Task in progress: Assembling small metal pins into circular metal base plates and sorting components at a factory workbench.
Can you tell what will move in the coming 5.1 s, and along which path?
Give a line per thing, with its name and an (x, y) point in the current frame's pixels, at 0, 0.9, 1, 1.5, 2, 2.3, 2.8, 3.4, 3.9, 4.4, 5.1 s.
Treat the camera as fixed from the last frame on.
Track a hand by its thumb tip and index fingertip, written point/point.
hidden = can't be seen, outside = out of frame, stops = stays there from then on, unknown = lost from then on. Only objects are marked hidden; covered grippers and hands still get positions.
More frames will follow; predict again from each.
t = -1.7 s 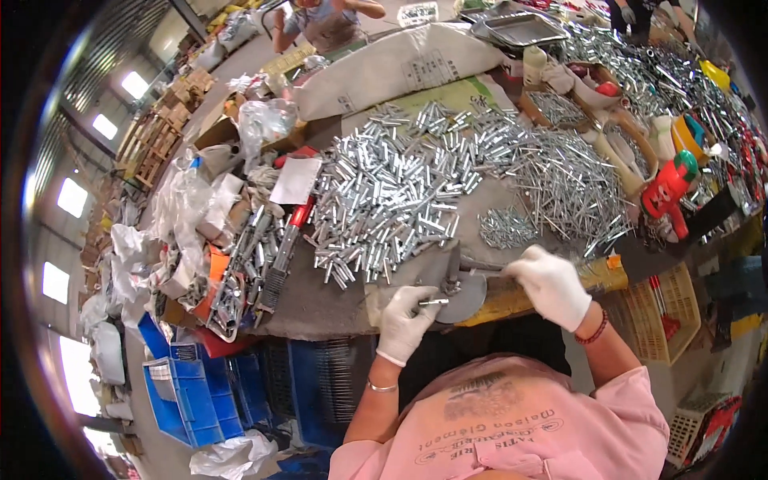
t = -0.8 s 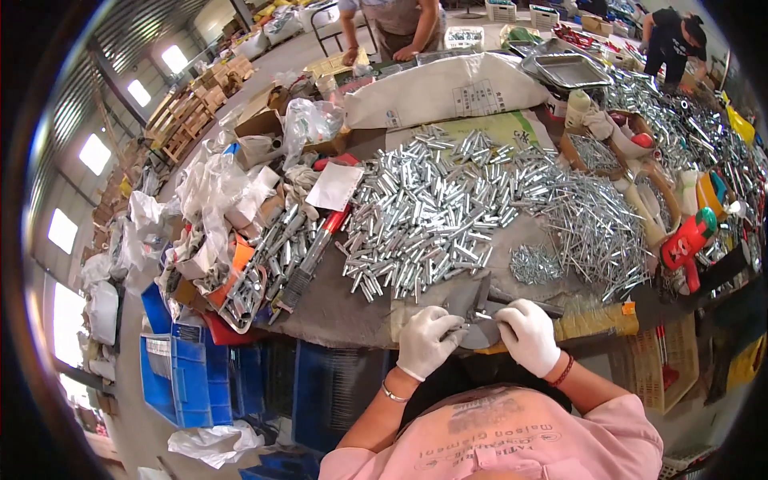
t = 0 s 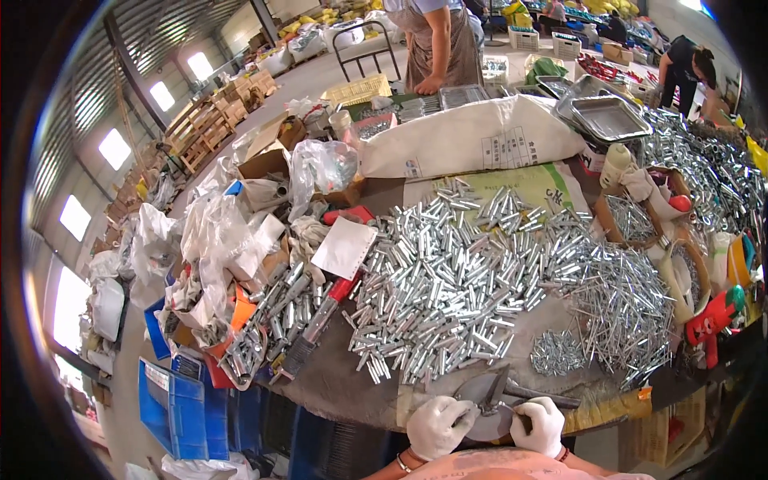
short silver metal sleeve: (468, 414) (468, 417) (466, 415) hidden hidden hidden (479, 400) (472, 407) stops
thin silver metal rod: hidden (494, 415) (492, 414) hidden hidden hidden hidden (502, 400) (504, 400) (507, 396) (502, 407)
left hand: (472, 410)/(469, 407) (473, 417)/(469, 411) (471, 415)/(467, 411) (464, 385)/(461, 380) (521, 399)/(513, 387) (551, 411)/(550, 399) (481, 402)/(476, 397) (477, 409)/(473, 401) (475, 415)/(474, 409) stops
right hand: (513, 418)/(518, 411) (504, 426)/(507, 419) (502, 425)/(504, 419) (497, 402)/(499, 395) (484, 391)/(489, 388) (492, 397)/(498, 396) (519, 404)/(519, 399) (513, 408)/(514, 404) (515, 411)/(514, 405) (517, 407)/(516, 401) (510, 416)/(511, 407)

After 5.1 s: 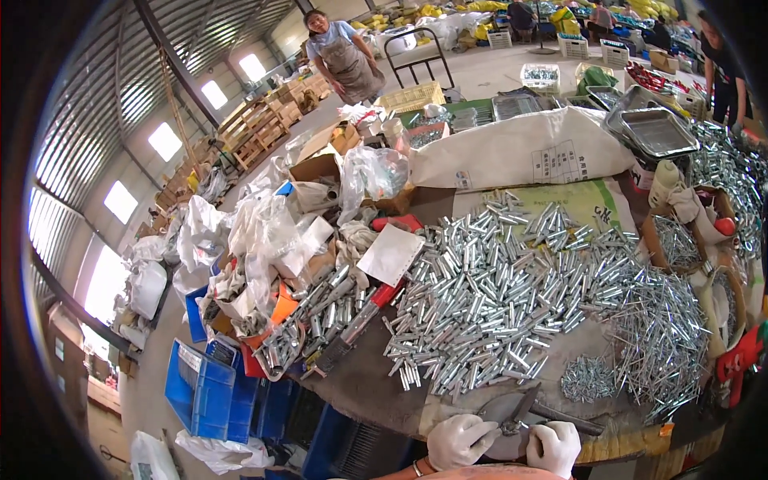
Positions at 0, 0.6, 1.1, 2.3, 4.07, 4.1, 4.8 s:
right hand: (532, 436)/(534, 427) (529, 440)/(533, 431) (529, 441)/(532, 433) (526, 446)/(530, 439) (522, 433)/(523, 429) (522, 432)/(523, 429) (606, 383)/(609, 379)

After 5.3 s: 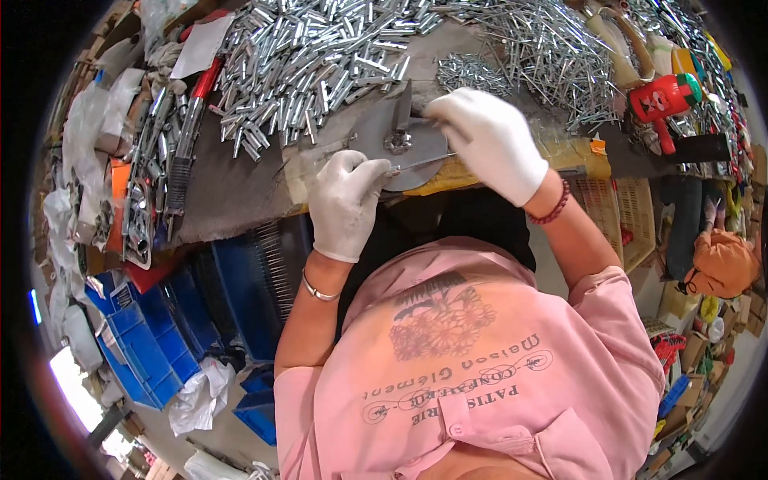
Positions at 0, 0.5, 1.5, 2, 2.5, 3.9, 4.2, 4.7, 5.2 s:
small dark hammer: (420, 110) (420, 110) (437, 115) (436, 186) (444, 124) stops
short silver metal sleeve: (389, 172) (392, 171) (392, 172) (392, 172) (390, 176) (276, 270) (278, 314) hidden hidden
thin silver metal rod: (427, 161) (422, 164) (431, 164) (435, 164) (424, 176) (313, 279) hidden hidden hidden
left hand: (385, 175)/(384, 167) (387, 180)/(387, 169) (377, 171)/(384, 166) (382, 181)/(384, 168) (382, 183)/(381, 171) (284, 280)/(271, 267) (280, 311)/(272, 312) (289, 310)/(290, 311) (279, 310)/(280, 312)
right hand: (449, 124)/(435, 111) (415, 161)/(388, 129) (460, 131)/(448, 98) (469, 198)/(426, 174) (442, 184)/(446, 171) (331, 283)/(325, 278) (333, 276)/(328, 272) (359, 254)/(353, 254) (356, 241)/(350, 241)

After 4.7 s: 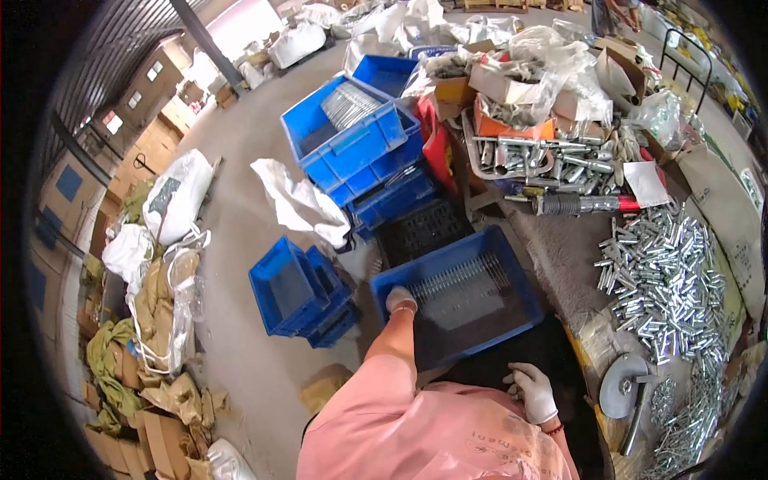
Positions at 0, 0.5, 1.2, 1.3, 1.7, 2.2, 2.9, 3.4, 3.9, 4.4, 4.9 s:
left hand: (405, 295)/(404, 295) (408, 287)/(405, 287) (568, 304)/(579, 286) (585, 318)/(596, 302) (614, 321)/(626, 304) (603, 378)/(615, 378) (600, 382)/(608, 379) stops
right hand: (517, 373)/(510, 365) (527, 367)/(520, 360) (554, 403)/(547, 396) (556, 414)/(548, 409) (566, 426)/(561, 419) (656, 423)/(672, 417) (609, 416)/(612, 412) (608, 413)/(612, 411) (606, 411)/(610, 405) (648, 427)/(651, 426) (649, 428)/(651, 429)

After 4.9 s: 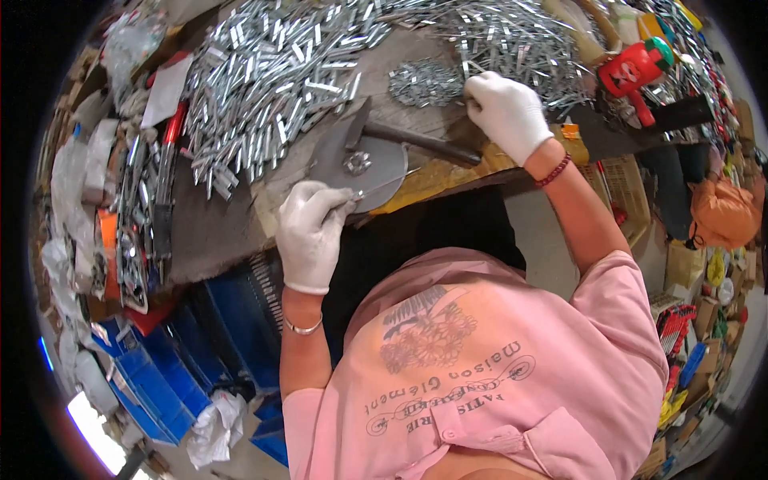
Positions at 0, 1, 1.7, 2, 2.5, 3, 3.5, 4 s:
small dark hammer: (406, 138) (406, 138) (400, 167) (397, 174) (395, 145) (402, 143) stops
short silver metal sleeve: (353, 197) (350, 197) (352, 192) (354, 190) (351, 199) (356, 197) (308, 225) hidden
thin silver metal rod: (386, 184) (367, 191) (389, 181) (384, 172) (387, 185) (385, 225) (347, 263) hidden
left hand: (347, 204)/(345, 196) (350, 198)/(348, 193) (352, 198)/(347, 190) (350, 198)/(346, 190) (348, 204)/(342, 195) (354, 224)/(335, 197) (321, 246)/(296, 227) (282, 341)/(280, 340)
right hand: (474, 99)/(477, 96) (374, 193)/(368, 184) (436, 179)/(396, 157) (433, 188)/(389, 176) (417, 170)/(397, 152) (403, 245)/(395, 237) (395, 225)/(368, 202) (427, 142)/(414, 118)

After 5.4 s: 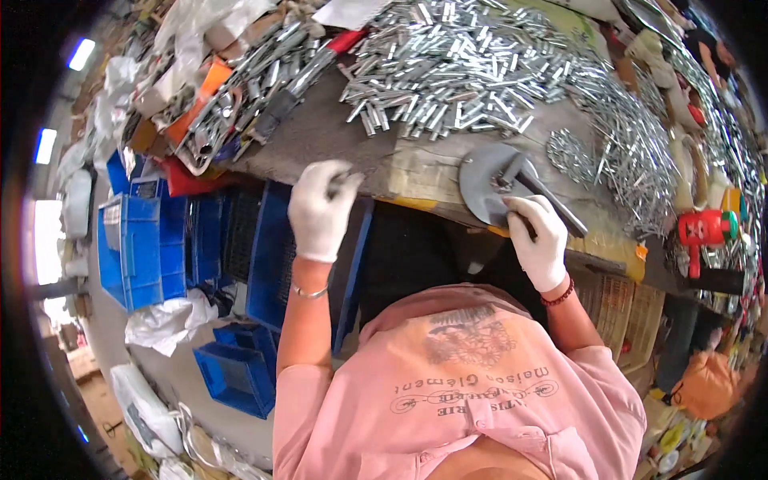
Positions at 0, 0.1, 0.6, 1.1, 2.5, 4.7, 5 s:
left hand: (356, 176)/(345, 168) (377, 148)/(365, 137) (391, 119)/(363, 108) (388, 121)/(376, 110) (500, 141)/(506, 122) (467, 157)/(455, 143) (462, 153)/(452, 144)
right hand: (515, 216)/(510, 201) (520, 222)/(516, 208) (555, 203)/(549, 190) (540, 198)/(536, 185) (507, 221)/(508, 212) (620, 171)/(624, 164) (595, 175)/(595, 161)

